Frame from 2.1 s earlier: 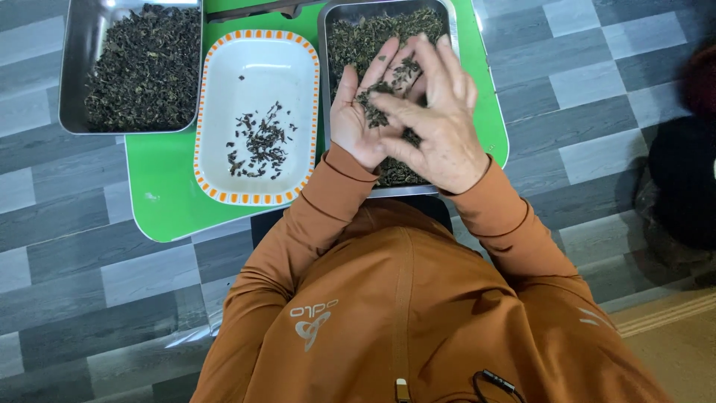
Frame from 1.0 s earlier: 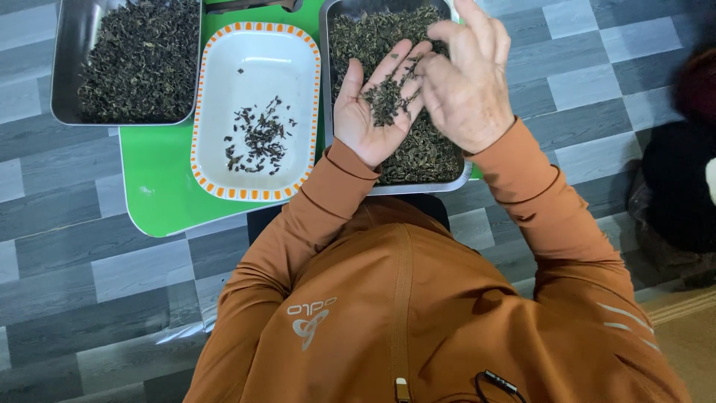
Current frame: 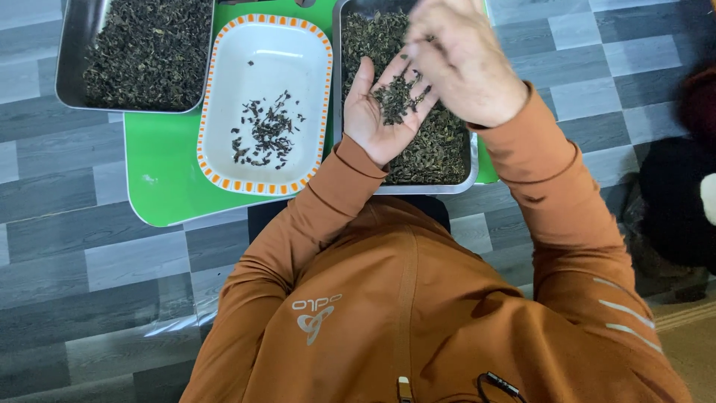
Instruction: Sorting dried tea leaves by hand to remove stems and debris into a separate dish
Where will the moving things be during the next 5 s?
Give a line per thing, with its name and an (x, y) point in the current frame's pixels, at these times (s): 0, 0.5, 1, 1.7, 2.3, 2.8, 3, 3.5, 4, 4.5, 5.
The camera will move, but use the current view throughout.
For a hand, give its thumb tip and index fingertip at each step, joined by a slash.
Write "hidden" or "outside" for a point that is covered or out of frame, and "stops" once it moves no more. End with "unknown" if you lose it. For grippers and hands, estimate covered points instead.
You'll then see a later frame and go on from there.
left hand: (368, 57)/(402, 60) (375, 62)/(397, 56) (367, 57)/(412, 35) (371, 54)/(419, 36) (374, 55)/(409, 41) (365, 54)/(414, 29) (367, 54)/(415, 32) (367, 56)/(418, 32) (368, 53)/(424, 34) (373, 55)/(425, 40) (372, 54)/(427, 34)
right hand: (416, 39)/(416, 50) (341, 33)/(342, 32) (408, 115)/(419, 103) (424, 87)/(429, 87) (333, 46)/(330, 37) (387, 147)/(399, 90) (376, 152)/(379, 97) (423, 119)/(422, 109) (412, 108)/(409, 108) (419, 72)/(422, 74) (444, 84)/(438, 83)

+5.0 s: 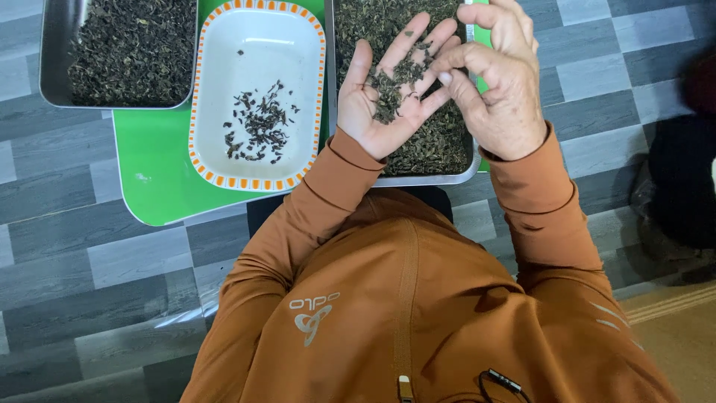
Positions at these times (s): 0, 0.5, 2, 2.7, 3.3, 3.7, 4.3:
left hand: (365, 41)/(424, 16) (365, 40)/(422, 18) (366, 41)/(425, 22) (366, 40)/(424, 26) (367, 41)/(426, 25) (366, 40)/(419, 28) (375, 40)/(402, 38)
right hand: (443, 70)/(436, 69) (424, 80)/(428, 68) (423, 90)/(420, 94) (417, 92)/(416, 97) (435, 67)/(435, 67) (418, 41)/(417, 51) (280, 61)/(281, 70)

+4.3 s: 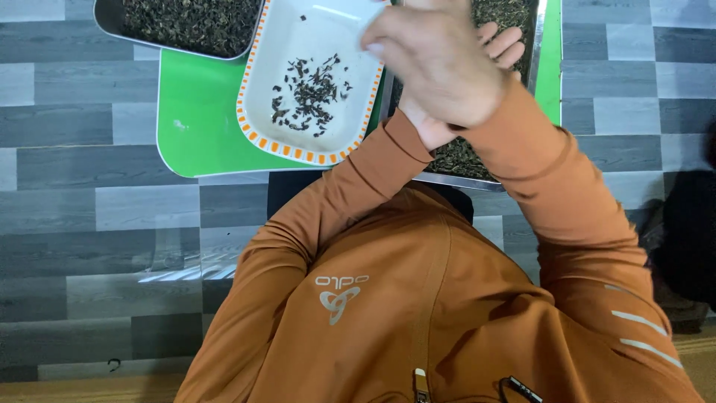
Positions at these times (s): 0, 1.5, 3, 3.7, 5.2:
left hand: (446, 36)/(473, 39) (451, 36)/(506, 24) (454, 40)/(514, 49) stops
right hand: (370, 37)/(367, 45) (475, 140)/(487, 102) (489, 78)/(488, 80) (494, 38)/(481, 51) (484, 74)/(472, 75)

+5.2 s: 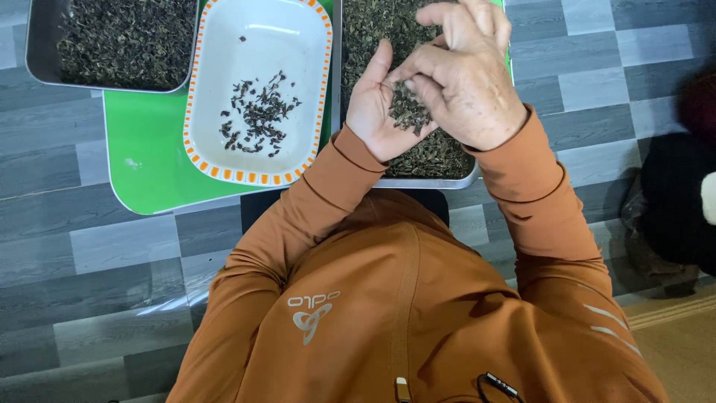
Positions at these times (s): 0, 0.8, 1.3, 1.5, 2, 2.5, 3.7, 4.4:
left hand: (386, 41)/(443, 47) (381, 40)/(448, 34) (381, 40)/(444, 36) (381, 39)/(445, 35) (385, 40)/(443, 45) stops
right hand: (419, 73)/(406, 77) (435, 79)/(436, 83) (439, 78)/(412, 89) (425, 83)/(423, 87) (419, 83)/(425, 100) (430, 77)/(429, 76) (428, 73)/(431, 74) (393, 36)/(396, 43)

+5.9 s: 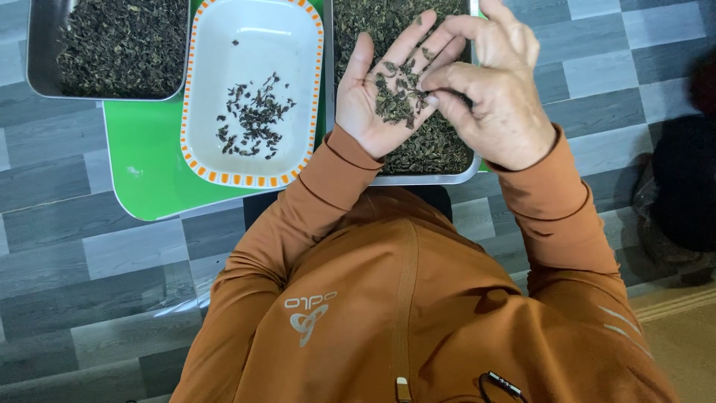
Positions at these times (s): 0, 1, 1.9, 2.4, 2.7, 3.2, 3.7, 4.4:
left hand: (366, 34)/(432, 17) (366, 34)/(433, 18) (367, 36)/(432, 26) (359, 34)/(425, 17) (363, 35)/(430, 17) (368, 33)/(433, 19) (421, 32)/outside (349, 52)/(370, 15)
right hand: (427, 89)/(426, 84) (423, 109)/(424, 106) (424, 67)/(420, 64) (388, 142)/(387, 126) (406, 120)/(413, 68) (411, 126)/(417, 96) (448, 107)/(451, 93) (404, 119)/(397, 87)

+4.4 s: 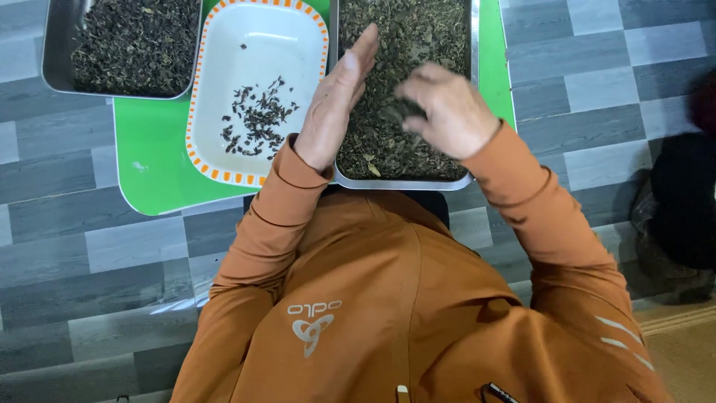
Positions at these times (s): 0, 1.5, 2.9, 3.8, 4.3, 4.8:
left hand: (350, 61)/(373, 27) (343, 82)/(350, 47) (337, 86)/(337, 52) stops
right hand: (403, 127)/(397, 96) (432, 43)/(432, 23) (400, 149)/(386, 69) (422, 132)/(412, 75) (432, 93)/(424, 46) (423, 129)/(418, 60)

